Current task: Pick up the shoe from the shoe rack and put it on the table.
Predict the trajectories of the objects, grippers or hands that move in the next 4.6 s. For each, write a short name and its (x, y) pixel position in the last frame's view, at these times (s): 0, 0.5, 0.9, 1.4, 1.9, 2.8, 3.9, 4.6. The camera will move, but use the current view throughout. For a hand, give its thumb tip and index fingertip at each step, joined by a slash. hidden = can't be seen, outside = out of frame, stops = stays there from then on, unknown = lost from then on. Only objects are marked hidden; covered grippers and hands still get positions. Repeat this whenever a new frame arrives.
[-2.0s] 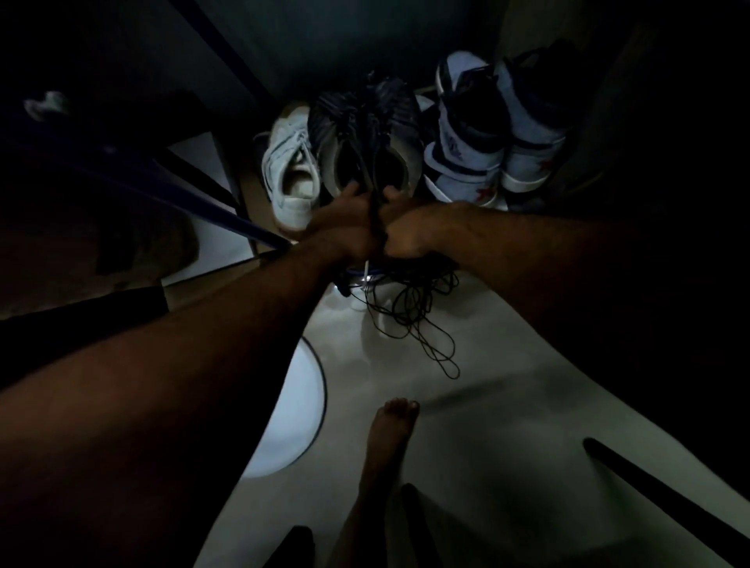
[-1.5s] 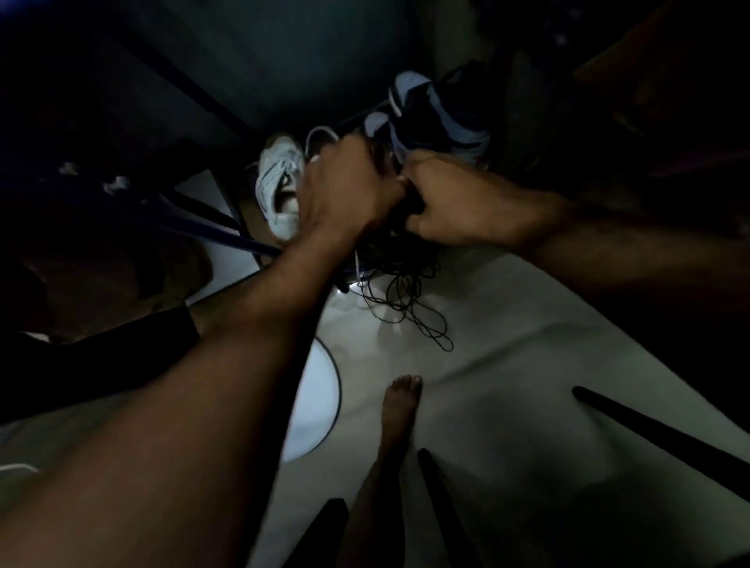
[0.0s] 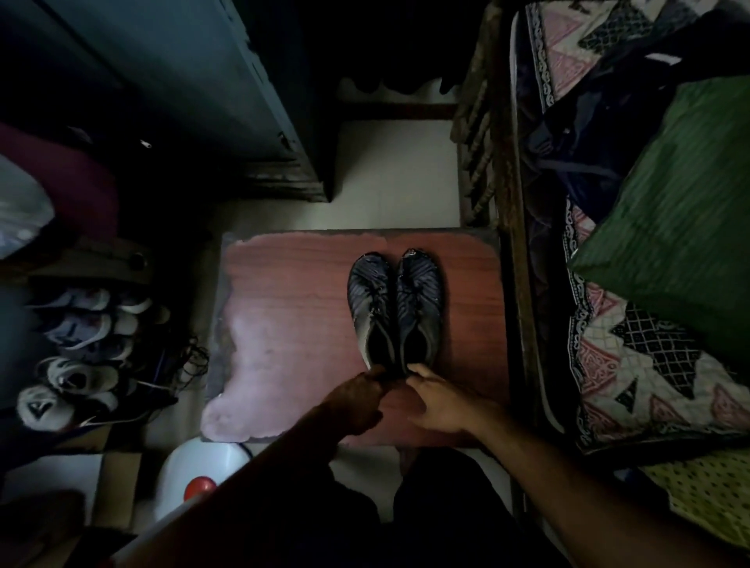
bundle of black shoelaces: hidden hidden outside outside outside outside (408, 216) (480, 368)
left hand: (377, 412)/(397, 377) (316, 336)/(316, 307) outside outside outside outside (417, 155)/(416, 153) (483, 367)/(488, 352)
right hand: (407, 416)/(406, 376) (309, 333)/(311, 309) outside outside outside outside (422, 185)/(394, 165) (469, 373)/(466, 374)

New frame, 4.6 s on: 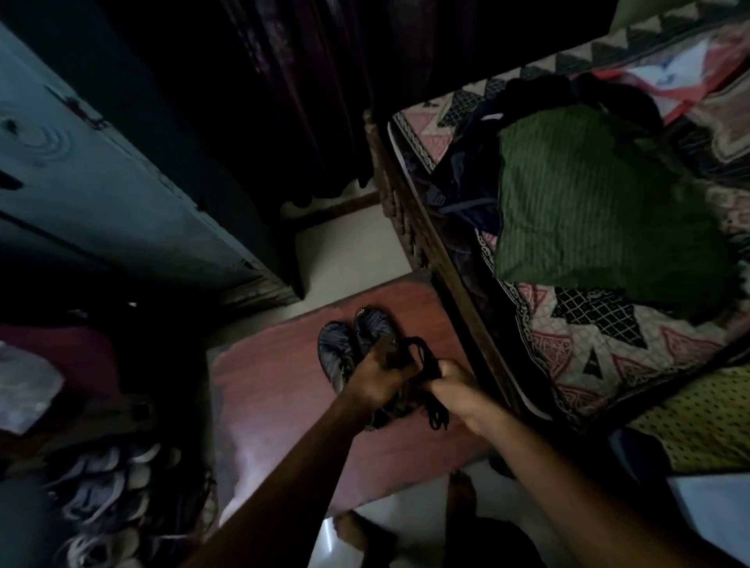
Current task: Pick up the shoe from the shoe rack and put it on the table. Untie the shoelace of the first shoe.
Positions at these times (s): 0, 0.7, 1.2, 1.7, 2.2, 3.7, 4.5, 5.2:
dark striped sports shoe: (345, 363) (345, 363) (341, 366) (348, 364) (351, 375) (350, 377) (350, 400) (355, 418)
dark striped sports shoe: (380, 337) (380, 337) (379, 354) (379, 363) (386, 378) (392, 386) (384, 416) (391, 429)
bundle of black shoelaces: (428, 377) (427, 350) (438, 355) stops
left hand: (414, 369)/(408, 354) (379, 396)/(361, 364) (360, 400)/(345, 380) (353, 398)/(348, 373) (350, 416)/(344, 387) (351, 419)/(336, 384) (343, 442)/(327, 414) (347, 460)/(332, 427)
right hand: (408, 380)/(406, 380) (435, 372)/(447, 352) (392, 401)/(396, 375) (382, 410)/(387, 391) (382, 424)/(387, 392) (388, 434)/(394, 406) (389, 462)/(391, 437) (392, 476)/(394, 454)

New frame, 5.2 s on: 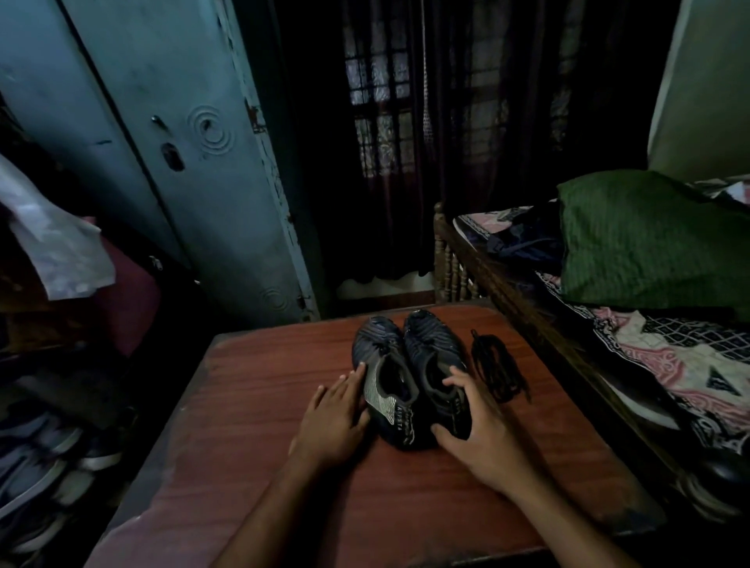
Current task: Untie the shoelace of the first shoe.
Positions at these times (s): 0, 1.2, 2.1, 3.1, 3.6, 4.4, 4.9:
dark striped sports shoe: (388, 379) (376, 407) (395, 369) (419, 368) stops
dark striped sports shoe: (437, 368) (389, 357) (343, 363) (355, 386) (355, 387) (347, 377) (346, 379)
left hand: (369, 405)/(362, 361) (393, 398)/(403, 352) (362, 377)/(345, 369) (341, 387)/(339, 370) (342, 381)/(342, 371) (338, 370)/(345, 370) (332, 385)/(335, 374)
right hand: (431, 426)/(439, 385) (408, 430)/(394, 395) (382, 408)/(385, 362) (350, 367)/(350, 361) (355, 359)/(351, 348) (345, 383)/(345, 387) (344, 376)/(340, 362)

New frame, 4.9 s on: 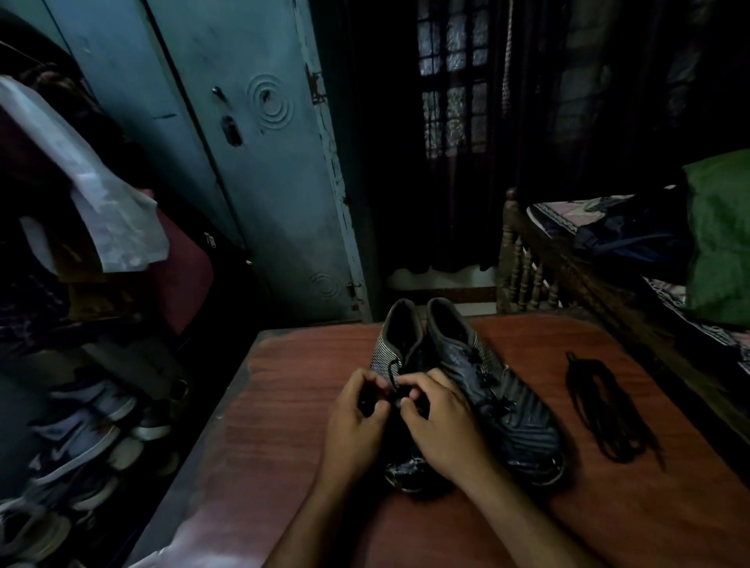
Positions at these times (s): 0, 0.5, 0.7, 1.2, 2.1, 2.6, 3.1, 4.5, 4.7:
left hand: (385, 400)/(390, 389) (392, 389)/(399, 381) (407, 405)/(416, 399) (378, 381)/(392, 389) (379, 373)/(389, 389) (398, 406)/(391, 411) (385, 375)/(384, 400) (394, 402)/(417, 370) (395, 407)/(422, 371)
right hand: (401, 393)/(397, 374) (399, 392)/(405, 385) (404, 379)/(402, 383) (385, 405)/(380, 404) (376, 412)/(383, 424) (391, 374)/(397, 416) (376, 415)/(380, 425) (417, 362)/(403, 363) (424, 366)/(416, 361)

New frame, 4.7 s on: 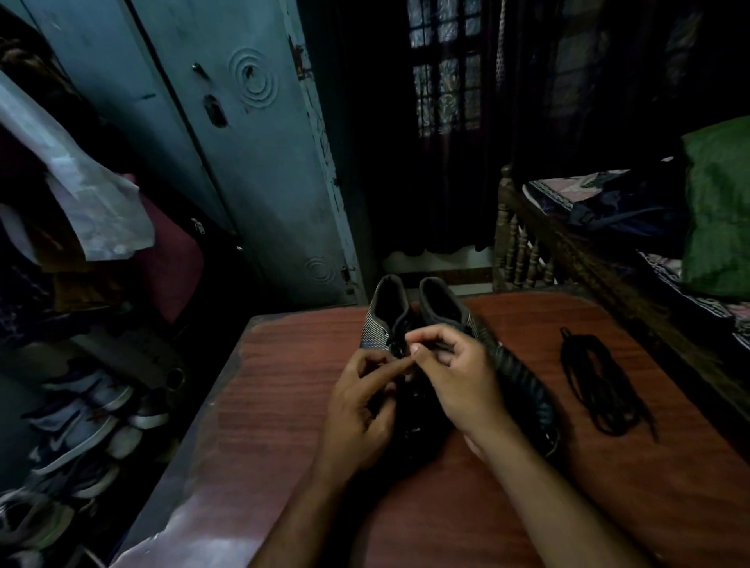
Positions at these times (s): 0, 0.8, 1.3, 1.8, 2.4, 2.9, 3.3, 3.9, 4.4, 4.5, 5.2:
dark striped sports shoe: (400, 370) (395, 368) (394, 373) (383, 385) (376, 391) (379, 394) (386, 395) (377, 392) (382, 390) stops
left hand: (387, 388)/(413, 351) (378, 388)/(383, 362) (384, 389)/(382, 341) (373, 374)/(372, 352) (367, 369)/(360, 372) (370, 373)/(374, 368) (383, 383)/(386, 379) (359, 357)/(373, 375) (378, 384)/(381, 377) (373, 384)/(381, 385) (381, 389)/(382, 384)
right hand: (415, 346)/(408, 341) (400, 381)/(385, 361) (397, 370)/(397, 356) (419, 353)/(425, 331) (382, 381)/(378, 375) (387, 383)/(376, 349) (393, 381)/(376, 365) (379, 397)/(358, 381) (390, 382)/(368, 359) (396, 380)/(371, 369) (392, 375)/(378, 352)

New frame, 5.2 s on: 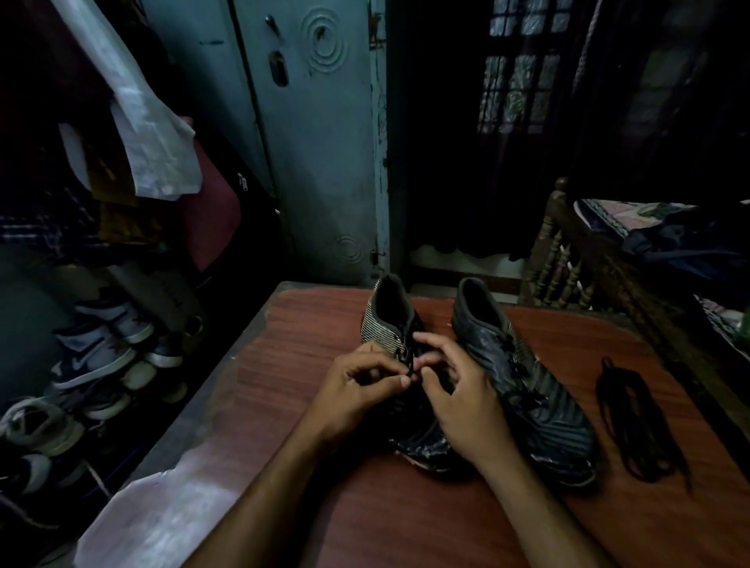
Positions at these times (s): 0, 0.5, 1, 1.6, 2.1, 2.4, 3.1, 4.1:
left hand: (410, 380)/(411, 375) (399, 352)/(405, 364) (410, 383)/(409, 386) (404, 366)/(402, 371) (394, 368)/(390, 376) (390, 352)/(392, 353) (395, 373)/(393, 366) (399, 370)/(403, 346)
right hand: (421, 368)/(412, 342) (402, 389)/(389, 381) (415, 369)/(405, 350) (402, 386)/(392, 382) (407, 376)/(403, 372) (387, 397)/(381, 392) (417, 372)/(413, 352) (396, 374)/(408, 373)

